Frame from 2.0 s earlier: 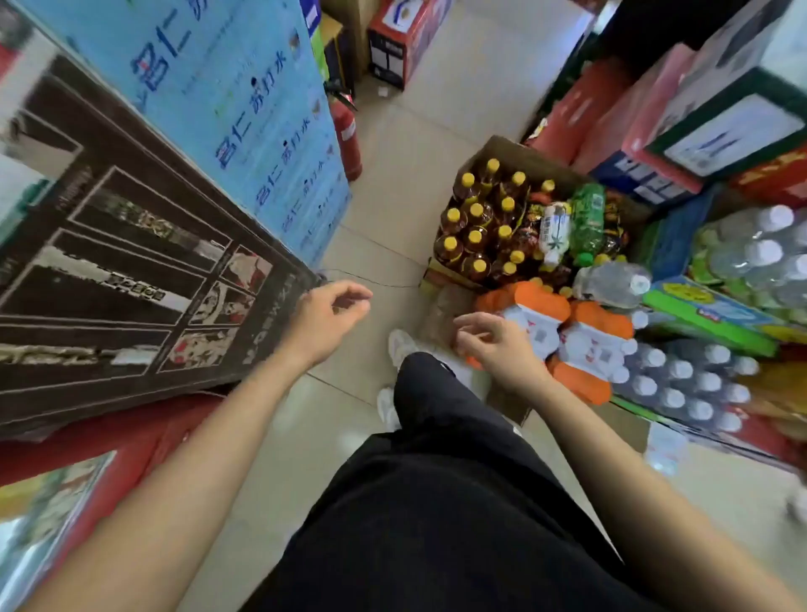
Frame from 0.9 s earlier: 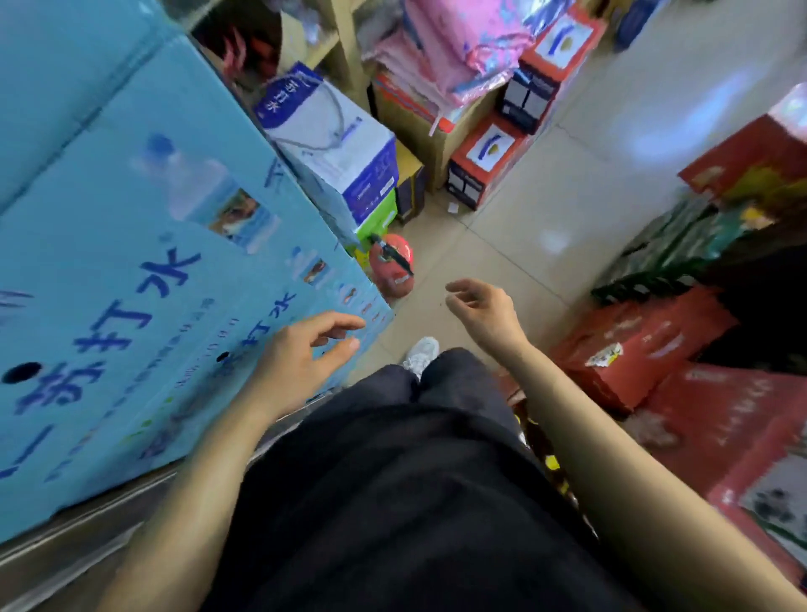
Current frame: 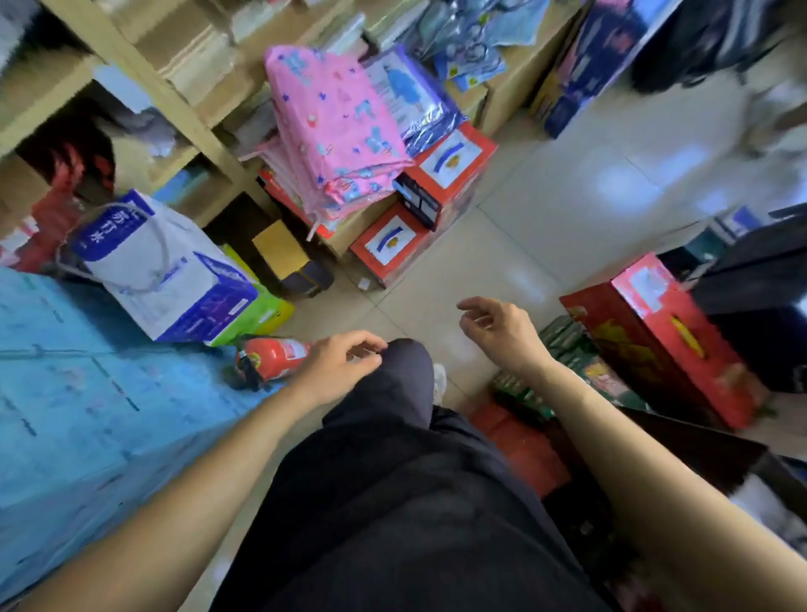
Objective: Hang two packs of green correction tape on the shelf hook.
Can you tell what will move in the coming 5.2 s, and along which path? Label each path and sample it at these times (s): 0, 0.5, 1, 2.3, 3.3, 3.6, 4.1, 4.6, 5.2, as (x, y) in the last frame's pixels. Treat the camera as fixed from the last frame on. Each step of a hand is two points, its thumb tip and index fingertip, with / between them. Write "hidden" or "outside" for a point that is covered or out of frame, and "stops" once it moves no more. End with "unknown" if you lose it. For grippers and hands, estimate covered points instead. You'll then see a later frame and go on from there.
green correction tape pack: (514, 23) (514, 23) (514, 23) (514, 19) outside outside outside outside hidden
left hand: (381, 362)/(387, 353) (521, 163)/(532, 158) (628, 13)/(632, 13) (535, 19)/(531, 27) outside outside outside outside unknown
right hand: (466, 322)/(461, 312) (620, 172)/(614, 169) (711, 61)/(701, 64) outside outside outside outside outside unknown

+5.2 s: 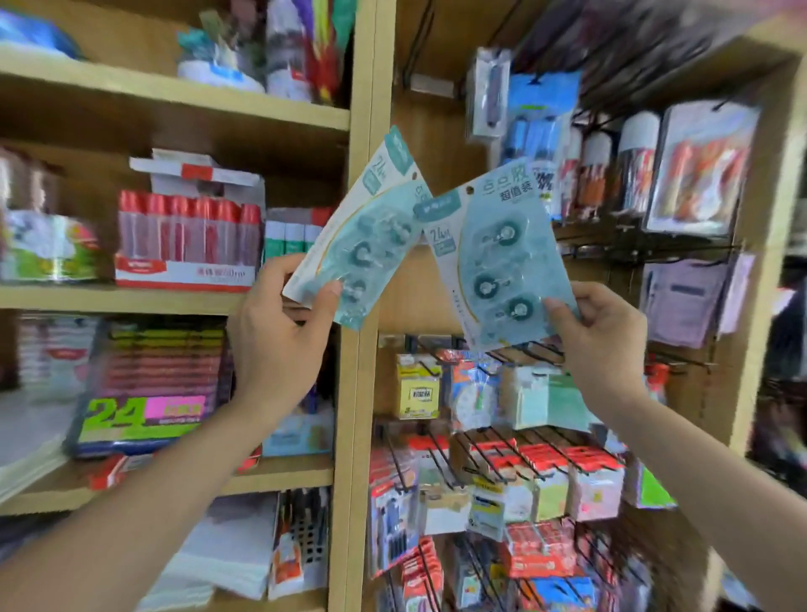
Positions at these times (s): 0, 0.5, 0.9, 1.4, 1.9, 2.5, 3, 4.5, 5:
green correction tape pack: (498, 259) (515, 90) (484, 66) (464, 74) (465, 77) (426, 115) (409, 130) (426, 155) (426, 155)
green correction tape pack: (362, 233) (381, 46) (389, 51) (382, 50) (382, 48) (380, 52) (378, 58) (435, 87) (431, 93)
left hand: (331, 280)/(312, 265) (373, 102)/(346, 102) (388, 101)/(364, 102) (383, 101)/(358, 102) (385, 100)/(357, 104) (379, 102)/(352, 100) (381, 101)/(351, 102) (391, 135)/(379, 98) (390, 132)/(379, 98)
right hand: (551, 299)/(552, 294) (559, 122)/(563, 122) (530, 83)/(529, 77) (503, 89)/(502, 85) (507, 82)/(504, 76) (443, 118)/(451, 73) (400, 151)/(396, 135) (455, 88)/(481, 50) (452, 94)/(477, 54)

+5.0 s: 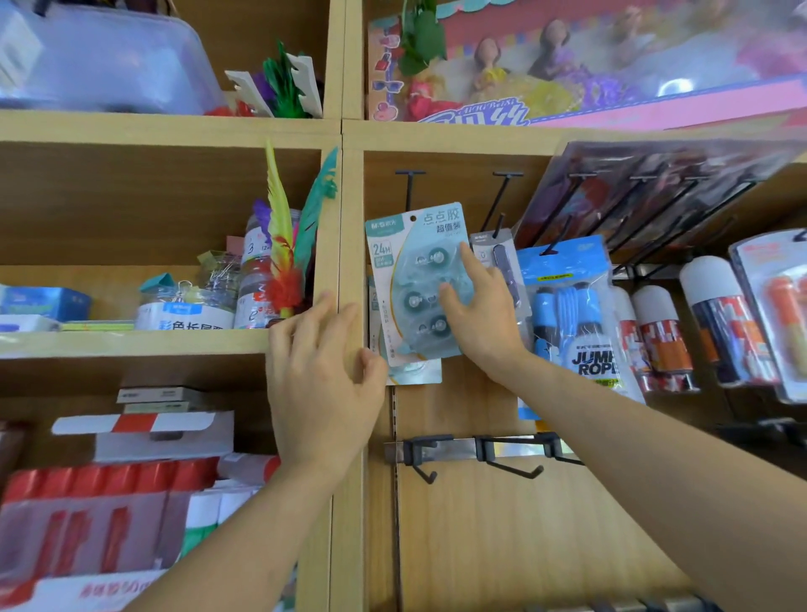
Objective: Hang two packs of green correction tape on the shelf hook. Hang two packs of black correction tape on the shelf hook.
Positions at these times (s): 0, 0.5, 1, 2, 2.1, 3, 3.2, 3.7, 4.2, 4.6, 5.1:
green correction tape pack: (421, 284) (420, 279) (417, 289) (403, 320) (405, 321) (426, 458) stops
left hand: (363, 344)/(348, 304) (364, 348)/(349, 305) (363, 348)/(348, 306) (364, 348)/(349, 306) (364, 347)/(349, 306) outside unknown
right hand: (447, 281)/(468, 236) (444, 274)/(466, 231) (435, 286)/(458, 239) (404, 343)/(392, 295) (404, 340)/(392, 306) outside outside unknown

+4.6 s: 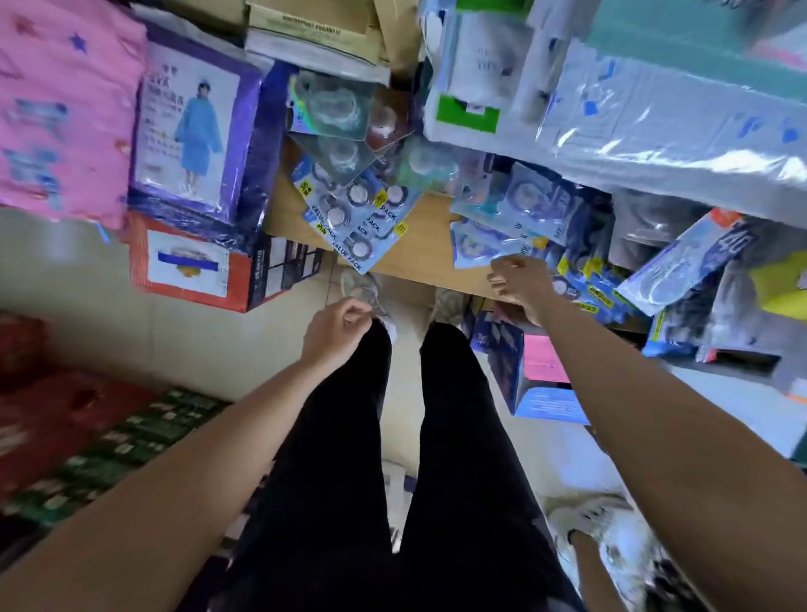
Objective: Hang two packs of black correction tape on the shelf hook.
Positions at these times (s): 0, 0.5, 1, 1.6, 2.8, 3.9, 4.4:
black correction tape pack, blue card: (322, 202) (306, 192) (267, 247) (270, 245) outside hidden hidden
black correction tape pack, blue card: (390, 202) (390, 202) (373, 191) (372, 231) (424, 231) hidden hidden
left hand: (370, 320)/(371, 315) (345, 209)/(319, 229) (294, 284)/(282, 278) (314, 285)/(305, 271) (159, 246)/(133, 189) unknown
right hand: (496, 266)/(496, 270) (408, 208)/(407, 212) (397, 211)/(399, 214) (398, 245)/(431, 245) (467, 251)/(477, 187) unknown

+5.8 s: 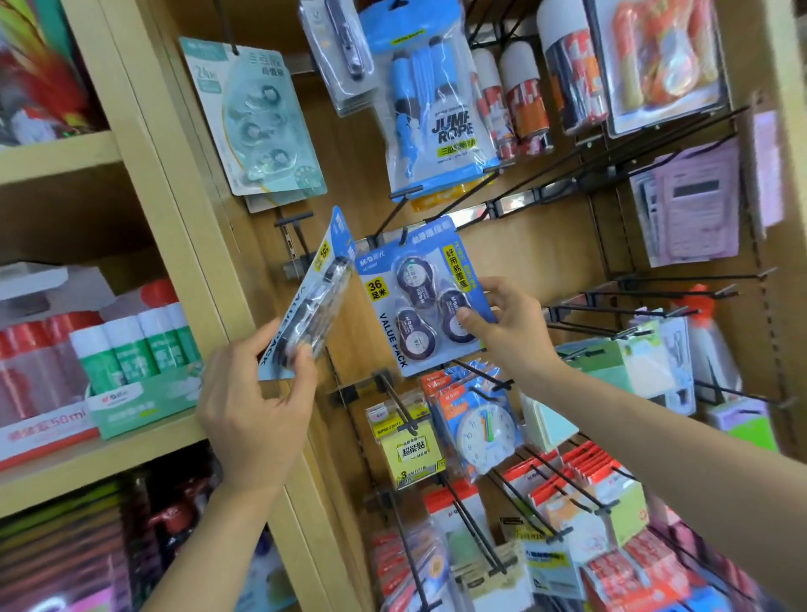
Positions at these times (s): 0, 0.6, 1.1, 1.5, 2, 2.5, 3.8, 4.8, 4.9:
black correction tape pack, blue card: (311, 300) (309, 297) (317, 288) (397, 313) (423, 289) (406, 301) (399, 304) hidden hidden
black correction tape pack, blue card: (422, 297) (390, 296) (358, 316) (358, 316) (358, 316) (358, 316) hidden hidden hidden
left hand: (292, 343)/(267, 326) (289, 342)/(264, 326) (290, 337)/(257, 319) (317, 337)/(278, 309) (305, 350)/(292, 319) (305, 352)/(296, 328) (313, 370)/(317, 376) outside outside
right hand: (460, 308)/(468, 286) (391, 329)/(381, 276) (367, 306)/(366, 277) (433, 280)/(430, 269) (443, 247)/(444, 244) (430, 279)/(435, 246) (425, 392)/(403, 370) outside outside

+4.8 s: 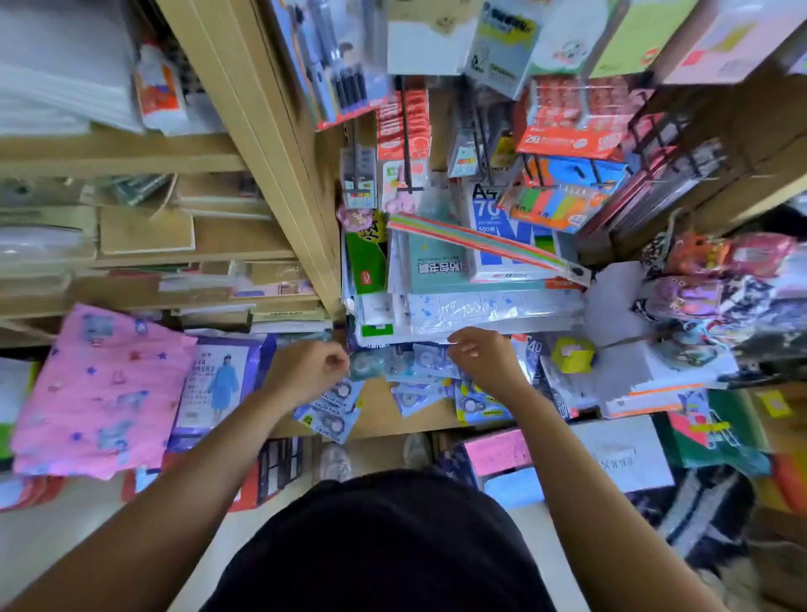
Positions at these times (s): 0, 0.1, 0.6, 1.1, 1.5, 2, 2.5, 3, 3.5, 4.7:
black correction tape pack, blue card: (340, 394) (340, 394) (340, 394) (340, 394) (333, 392) (323, 410) (365, 420) (382, 401) (383, 319) outside
black correction tape pack, blue card: hidden hidden (319, 404) (319, 404) (314, 403) (299, 431) (330, 446) (323, 428) (306, 344) hidden
left hand: (345, 364)/(344, 370) (342, 389)/(341, 398) (341, 443)/(344, 448) (339, 407)/(322, 414) (342, 394)/(320, 408) (324, 426)/(317, 425) (338, 450)/(337, 451) (316, 445)/(308, 444) (294, 372)/(280, 360) unknown
right hand: (453, 354)/(449, 349) (447, 379)/(442, 374) (421, 417)/(418, 417) (370, 404)/(363, 385) (368, 401)/(359, 379) (357, 394)/(362, 381) (371, 421)/(374, 415) (387, 403)/(394, 399) (399, 335)/(403, 324) outside

